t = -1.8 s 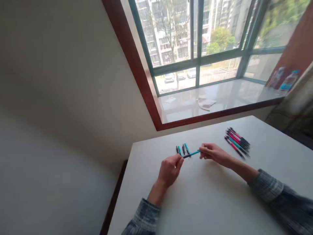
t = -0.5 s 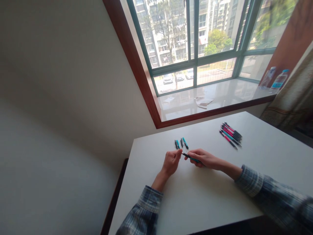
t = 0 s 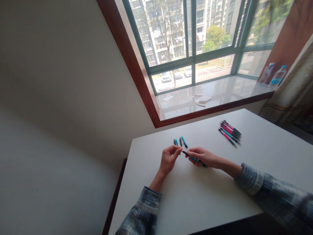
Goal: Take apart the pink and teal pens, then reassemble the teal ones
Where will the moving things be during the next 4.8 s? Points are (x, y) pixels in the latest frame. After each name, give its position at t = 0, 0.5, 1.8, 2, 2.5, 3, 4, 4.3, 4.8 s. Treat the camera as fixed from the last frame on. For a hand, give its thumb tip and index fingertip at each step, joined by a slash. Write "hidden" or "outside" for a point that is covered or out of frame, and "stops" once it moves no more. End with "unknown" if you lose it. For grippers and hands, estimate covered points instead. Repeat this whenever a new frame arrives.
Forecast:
teal pen barrel: (196, 160) (198, 160) (195, 160) (194, 162) (194, 166) (191, 168) (192, 175) (191, 175) (193, 163)
black pen grip section: (185, 153) (187, 153) (186, 153) (185, 154) (185, 157) (183, 158) (184, 161) (183, 162) (182, 154)
small silver pen tip: (181, 150) (175, 151) hidden hidden hidden hidden hidden hidden hidden
left hand: (182, 149)/(183, 151) (176, 151)/(176, 152) (184, 156)/(184, 148) (184, 154)/(187, 152) (184, 156)/(188, 152) (181, 156)/(184, 155) (180, 155)/(191, 156) (181, 155)/(187, 164) (181, 154)/(186, 153)
right hand: (188, 153)/(187, 159) (189, 157)/(190, 156) (188, 152)/(186, 159) (188, 155)/(184, 161) (188, 157)/(185, 165) (188, 163)/(186, 171) (189, 168)/(186, 174) (186, 170)/(186, 174) (187, 161)/(189, 165)

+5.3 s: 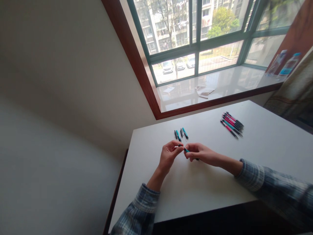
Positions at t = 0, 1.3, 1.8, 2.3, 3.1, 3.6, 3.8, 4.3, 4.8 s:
teal pen barrel: (190, 153) (188, 151) (194, 153) (194, 155) (195, 156) (194, 155) (195, 155) stops
black pen grip section: (180, 146) (181, 147) (183, 146) (181, 146) (181, 145) (181, 145) (181, 145) (175, 143) (169, 140)
left hand: (185, 147)/(183, 147) (185, 146)/(180, 150) (184, 147)/(186, 144) (185, 147)/(182, 148) (184, 147)/(184, 145) (184, 148)/(182, 147) (184, 147)/(181, 148) (177, 142)/(173, 146) (169, 139)/(169, 139)
right hand: (187, 156)/(186, 155) (185, 154)/(186, 152) (187, 151)/(186, 151) stops

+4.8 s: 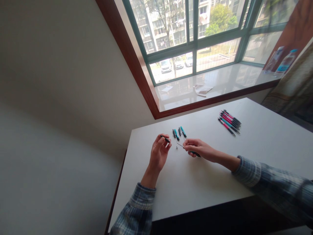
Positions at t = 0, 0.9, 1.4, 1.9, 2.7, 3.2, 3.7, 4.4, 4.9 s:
teal pen barrel: (194, 153) (193, 154) (190, 146) (191, 151) (191, 153) (191, 152) (189, 159) (190, 154) (189, 155)
black pen grip section: (166, 139) (169, 146) (163, 145) (162, 142) (167, 149) (167, 149) (165, 148) (167, 148) (168, 148)
thin ink refill: (180, 145) (180, 147) (178, 147) (176, 148) (177, 151) (179, 147) (179, 153) (179, 151) (179, 150)
left hand: (166, 138)/(166, 138) (178, 142)/(178, 146) (173, 140)/(171, 146) (169, 137)/(169, 142) (170, 148)/(170, 150) (173, 148)/(170, 152) (170, 150)/(172, 144) (173, 150)/(174, 147) (175, 149)/(175, 146)
right hand: (184, 148)/(185, 150) (183, 149)/(183, 152) (184, 150)/(185, 151) (187, 157)/(187, 156) (188, 157)/(183, 158) (184, 157)/(183, 157) (187, 164)/(184, 166) (187, 157)/(182, 159) (185, 158)/(181, 160)

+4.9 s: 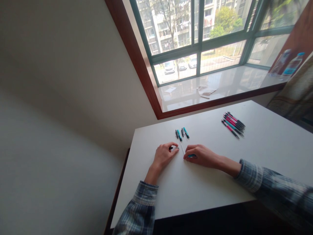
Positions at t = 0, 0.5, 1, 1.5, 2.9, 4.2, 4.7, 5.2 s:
teal pen barrel: (192, 156) (191, 156) (191, 155) (191, 154) (195, 145) (192, 151) (189, 149) (186, 153)
black pen grip section: (171, 148) (173, 147) (173, 147) (173, 148) hidden (183, 154) stops
thin ink refill: (182, 151) (183, 151) (183, 151) (183, 152) (186, 159) stops
left hand: (178, 150)/(178, 147) (179, 148)/(179, 146) (179, 149)/(180, 146) (180, 149)/(180, 145) (178, 149)/(181, 148) (181, 159)/(183, 156) (182, 156)/(182, 152) (183, 155)/(183, 153)
right hand: (187, 159)/(184, 160) (187, 158)/(184, 159) (188, 157)/(184, 159) (188, 157)/(184, 159) (189, 148)/(185, 145) (189, 155)/(186, 155) (189, 150)/(186, 147) (186, 156)/(185, 153)

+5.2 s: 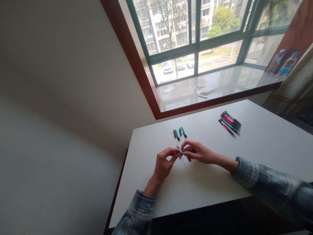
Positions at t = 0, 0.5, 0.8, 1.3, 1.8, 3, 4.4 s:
teal pen barrel: (184, 152) (183, 147) (184, 147) (184, 145) (187, 148) (185, 151) (184, 151)
left hand: (181, 154)/(181, 152) (183, 155)/(181, 153) (182, 154)/(181, 153) (179, 152)/(177, 152) (173, 155)/(174, 155) (175, 155)/(176, 157) (178, 154)/(178, 156)
right hand: (184, 155)/(183, 152) (186, 147)/(183, 144) (186, 148)/(184, 145) (186, 146)/(186, 144) (191, 150)/(187, 149) (186, 154)/(183, 151) (185, 154)/(182, 152)

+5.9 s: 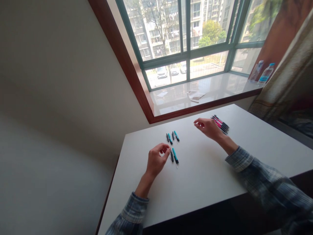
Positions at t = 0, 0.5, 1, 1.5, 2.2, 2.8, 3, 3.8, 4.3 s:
teal pen with black grip: (218, 129) (218, 129) (216, 127) (185, 136) (182, 143) (180, 143) (180, 144) (180, 146) (179, 148)
left hand: (170, 149)/(170, 151) (161, 142)/(161, 143) (165, 144)/(166, 145) (172, 147)/(170, 144) (172, 147)/(172, 147) (169, 145)/(166, 154) stops
right hand: (196, 124)/(194, 124) (216, 124)/(215, 123) (213, 125)/(212, 121) (191, 137)/(192, 137) (187, 140)/(188, 143) (186, 142)/(185, 141) (186, 145)/(184, 142) (185, 143)/(181, 145) (183, 143)/(179, 146)

